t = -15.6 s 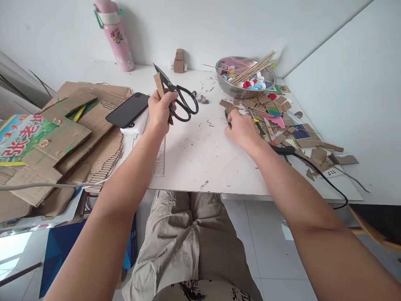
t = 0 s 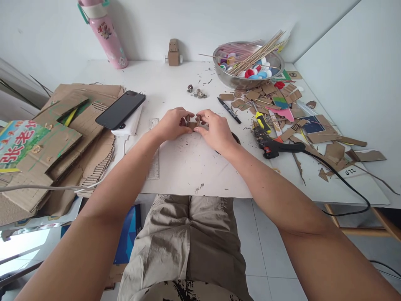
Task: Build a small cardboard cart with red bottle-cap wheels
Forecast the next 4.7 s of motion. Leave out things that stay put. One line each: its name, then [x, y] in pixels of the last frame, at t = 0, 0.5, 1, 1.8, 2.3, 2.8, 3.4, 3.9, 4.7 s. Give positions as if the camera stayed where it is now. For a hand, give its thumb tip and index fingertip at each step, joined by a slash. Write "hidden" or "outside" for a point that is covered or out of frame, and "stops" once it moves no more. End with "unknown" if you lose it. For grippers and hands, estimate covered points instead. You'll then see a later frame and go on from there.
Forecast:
brown cardboard strip: [193, 125] [193, 124] [192, 124] [192, 123] [192, 123] [207, 115] [201, 123] stops
left hand: [189, 133]/[192, 123] [188, 132]/[193, 122] [189, 132]/[193, 122] [189, 133]/[195, 123] [188, 133]/[194, 123] [206, 121]/[195, 119] [204, 117]/[192, 117] [202, 112]/[193, 115] [209, 113]/[201, 115]
right hand: [191, 130]/[191, 119] [190, 129]/[189, 118] [191, 129]/[190, 118] [191, 130]/[189, 118] [190, 129]/[189, 118] [205, 113]/[201, 95] [197, 114]/[199, 113] [194, 115]/[194, 114] [195, 118]/[203, 122]

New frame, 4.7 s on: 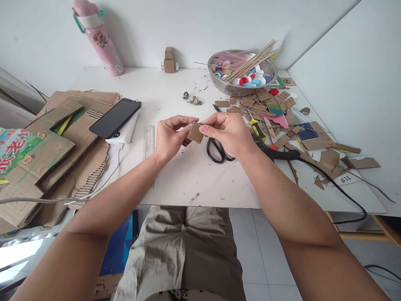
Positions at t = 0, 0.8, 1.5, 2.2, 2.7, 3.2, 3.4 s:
brown cardboard strip: [194, 133] [197, 136] [196, 130] [194, 132] [192, 130] [195, 122] [195, 123]
left hand: [203, 122]/[196, 123] [207, 119]/[205, 134] [204, 115]/[201, 131] [203, 117]/[197, 131] [202, 112]/[192, 130] [196, 122]/[188, 106] [194, 124]/[190, 108]
right hand: [188, 128]/[197, 130] [193, 131]/[195, 131] [190, 128]/[195, 130] [187, 128]/[200, 133] [194, 137]/[183, 116] [190, 128]/[196, 114] [189, 130]/[197, 116]

